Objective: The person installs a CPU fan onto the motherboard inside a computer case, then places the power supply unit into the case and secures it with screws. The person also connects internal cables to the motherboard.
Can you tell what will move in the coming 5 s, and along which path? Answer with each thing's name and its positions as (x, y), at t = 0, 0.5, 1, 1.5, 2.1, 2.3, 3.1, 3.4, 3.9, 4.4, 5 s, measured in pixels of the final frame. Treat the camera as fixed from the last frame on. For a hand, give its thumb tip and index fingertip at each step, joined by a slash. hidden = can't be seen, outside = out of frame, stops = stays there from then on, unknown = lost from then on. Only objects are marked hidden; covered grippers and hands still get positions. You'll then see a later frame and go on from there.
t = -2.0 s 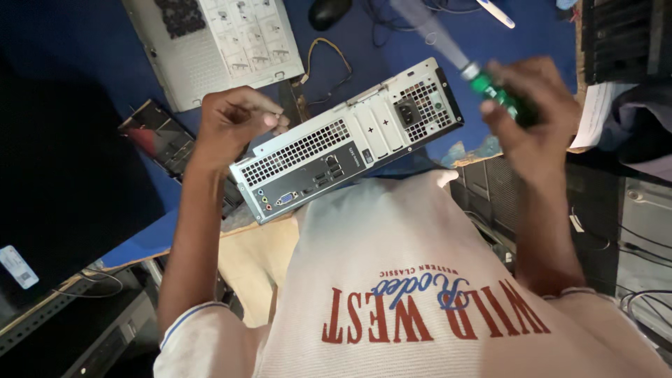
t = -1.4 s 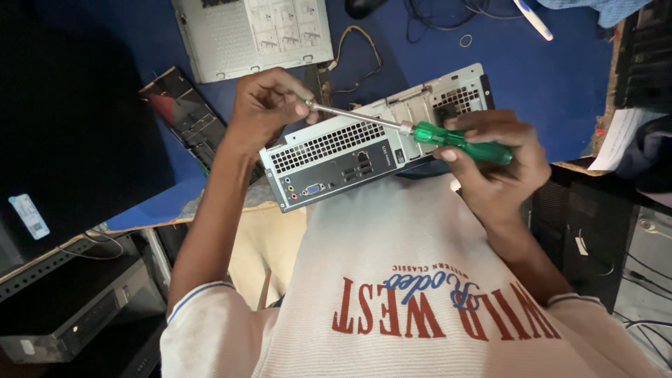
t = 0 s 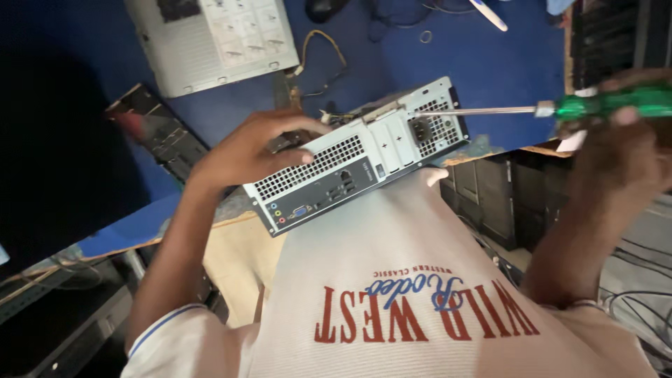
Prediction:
green-handled screwdriver: (567, 108) (565, 108) (559, 108) (535, 106) (518, 82) (517, 70) (495, 74) (502, 94) (510, 104) (505, 80) (501, 66)
slim metal computer case: (355, 155) (355, 159) (352, 161) (352, 160) (349, 153) (344, 148) (333, 143) (340, 151) (342, 141) (343, 132) (341, 131)
small silver screw: (415, 113) (452, 101) (448, 103) (446, 101) (440, 99) (437, 92) (428, 94) (443, 117) (448, 110) (447, 92) (444, 90)
left hand: (313, 162)/(328, 132) (313, 162)/(330, 132) (313, 165)/(328, 136) (308, 164)/(326, 135) (377, 121)/(340, 84) (375, 135)/(351, 120) (371, 131)/(371, 88) (377, 146)/(386, 110) (385, 127)/(394, 99) (381, 116)/(386, 88) (379, 117)/(384, 89)
right hand: (614, 111)/(626, 96) (608, 128)/(649, 112) (596, 123)/(637, 103) (568, 132)/(602, 85) (532, 101)/(571, 49) (521, 89)/(569, 35) (500, 87)/(578, 30) (546, 85)/(583, 45) (536, 117)/(597, 99) (553, 95)/(606, 68) (546, 77)/(617, 38)

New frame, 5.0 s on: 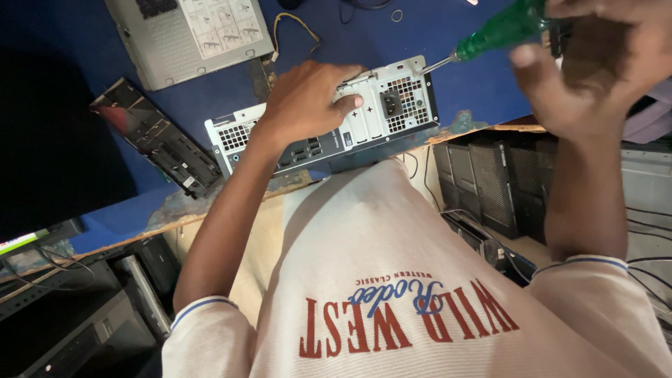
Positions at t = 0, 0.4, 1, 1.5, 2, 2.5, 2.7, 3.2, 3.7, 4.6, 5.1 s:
green-handled screwdriver: (478, 44) (475, 43) (474, 44) (476, 43) (475, 50) (479, 46) (479, 48) (479, 53) (498, 37) hidden hidden
left hand: (359, 104)/(363, 75) (360, 103)/(363, 71) (360, 103)/(362, 71) (359, 104)/(363, 75) (359, 104)/(361, 74) (360, 103)/(364, 74) (359, 105)/(361, 74) (357, 102)/(360, 71) (358, 105)/(358, 74) (39, 15)/outside outside
right hand: (525, 53)/(594, 7) (524, 48)/(593, 4) (522, 43)/(586, 5) (524, 50)/(582, 2) (527, 54)/(583, 1) (536, 51)/outside (519, 48)/(568, 4) (510, 57)/(519, 16) (530, 36)/outside unknown

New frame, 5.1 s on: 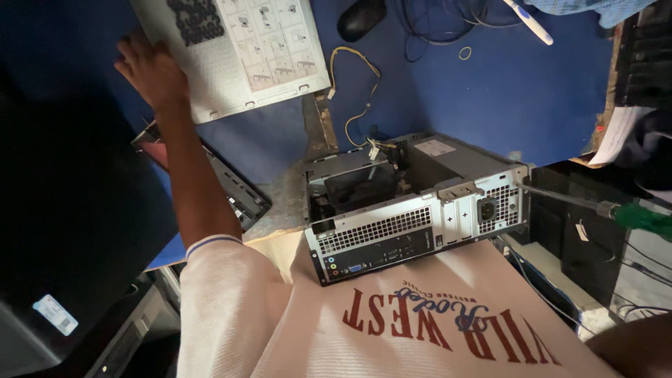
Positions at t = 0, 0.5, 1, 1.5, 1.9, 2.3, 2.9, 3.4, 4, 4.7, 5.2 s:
green-handled screwdriver: hidden hidden outside outside outside (667, 245) (665, 257) outside outside outside outside
slim metal computer case: (413, 205) (413, 205) (413, 205) (413, 205) (413, 205) (413, 205) (413, 205) (413, 205) (413, 205) (425, 194) (423, 193)
small silver screw: hidden hidden (507, 218) (491, 213) (506, 217) (503, 210) (503, 221) (509, 221) (515, 235) (559, 214) (558, 223)
left hand: (161, 58)/(160, 52) (207, 77)/(206, 78) (500, 229)/(499, 220) (492, 217)/(491, 207) (504, 223)/(504, 210) (499, 219)/(500, 206) (504, 227)/(504, 214) (505, 228)/(505, 215) (510, 235)/(508, 220) (532, 237)/(526, 197) (519, 233)/(525, 192)

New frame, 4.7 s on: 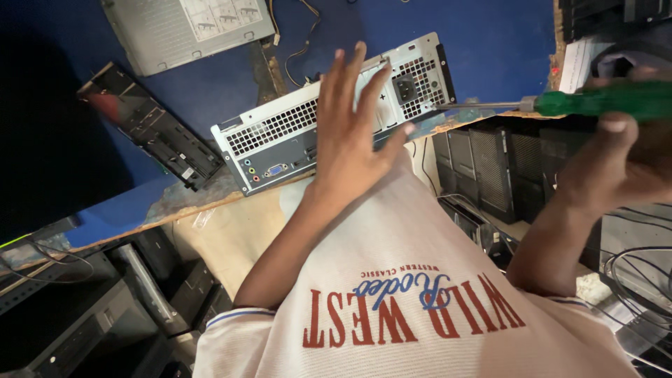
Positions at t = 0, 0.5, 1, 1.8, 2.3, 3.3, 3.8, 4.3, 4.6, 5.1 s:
green-handled screwdriver: (552, 104) (542, 105) (507, 106) (498, 106) (496, 106) (492, 103) stops
small silver screw: (439, 106) (431, 108) (427, 109) stops
right hand: (617, 100)/(639, 84) (596, 101)/(624, 80) (546, 121)/(612, 89) (542, 127)/(596, 97) (531, 128)/(590, 98) (523, 131)/(578, 99) (522, 134)/(579, 100) (517, 136)/(580, 97) (520, 132)/(582, 94) (513, 131)/(575, 92)

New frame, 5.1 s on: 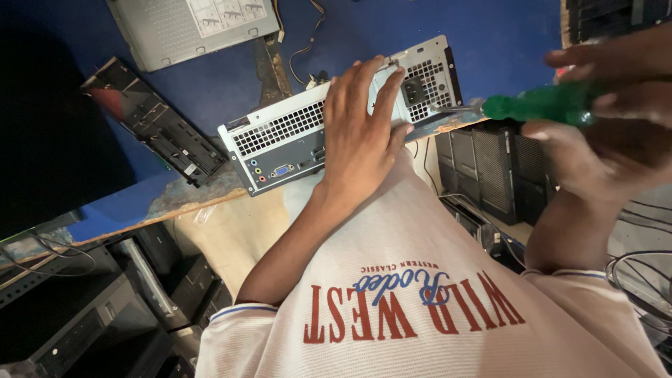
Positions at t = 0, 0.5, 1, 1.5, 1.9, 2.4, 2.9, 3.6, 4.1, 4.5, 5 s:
green-handled screwdriver: (503, 107) (505, 110) (503, 110) (512, 114) (512, 118) (506, 122) (529, 111) (500, 65) (458, 74) (330, 111) (171, 193)
slim metal computer case: (340, 116) (343, 117) (343, 119) (344, 117) (343, 116) (344, 117) (348, 116) (345, 116) (346, 112) (342, 112) (362, 104)
small silver screw: (434, 107) (435, 112) (434, 113) (436, 111) (435, 111) (438, 115) (439, 122) (439, 122) hidden hidden hidden
left hand: (406, 127)/(398, 72) (406, 130)/(399, 74) (407, 131)/(400, 75) (409, 127)/(403, 72) (409, 127)/(402, 71) (408, 127)/(405, 72) (413, 134)/(412, 76) (412, 133)/(406, 75) (421, 119)/(402, 67) (386, 93)/(382, 69) (197, 188)/(199, 191)
right hand: (524, 136)/(589, 98) (537, 135)/(601, 100) (542, 127)/(592, 82) (536, 128)/(593, 88) (536, 126)/(569, 84) (510, 127)/(565, 82) (560, 99)/(640, 68) (500, 85)/(507, 73) (461, 112)/(487, 95) (372, 142)/(397, 60) (380, 147)/(405, 55)

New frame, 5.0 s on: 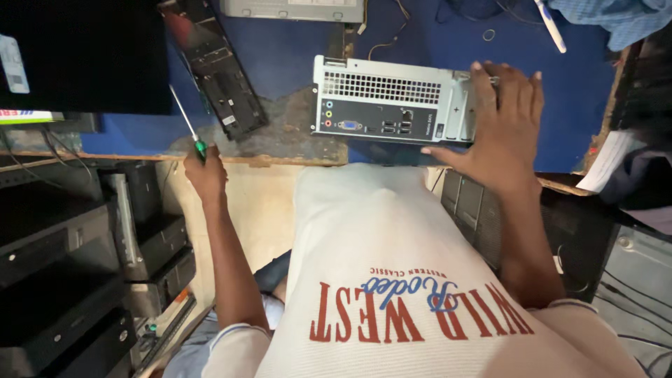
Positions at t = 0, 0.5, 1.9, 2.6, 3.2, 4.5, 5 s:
green-handled screwdriver: (197, 143) (180, 89) (189, 73) stops
slim metal computer case: (418, 103) (418, 119) (406, 96) (391, 97) (387, 99) (378, 99) (378, 99)
yellow and black power cable: (400, 23) (400, 23) (400, 23) (400, 23) (400, 23) (294, 91) (310, 90)
left hand: (212, 145)/(213, 149) (191, 103)/(172, 103) (350, 144)/(319, 131) (355, 152)/(332, 137) (352, 108)/(352, 92) (289, 89)/(294, 74) (310, 97)/(314, 81)
right hand: (422, 150)/(478, 67) (428, 154)/(484, 81) (481, 94)/(502, 69) (458, 106)/(483, 61) (476, 97)/(477, 78) (462, 135)/(456, 130) (460, 137)/(454, 131)

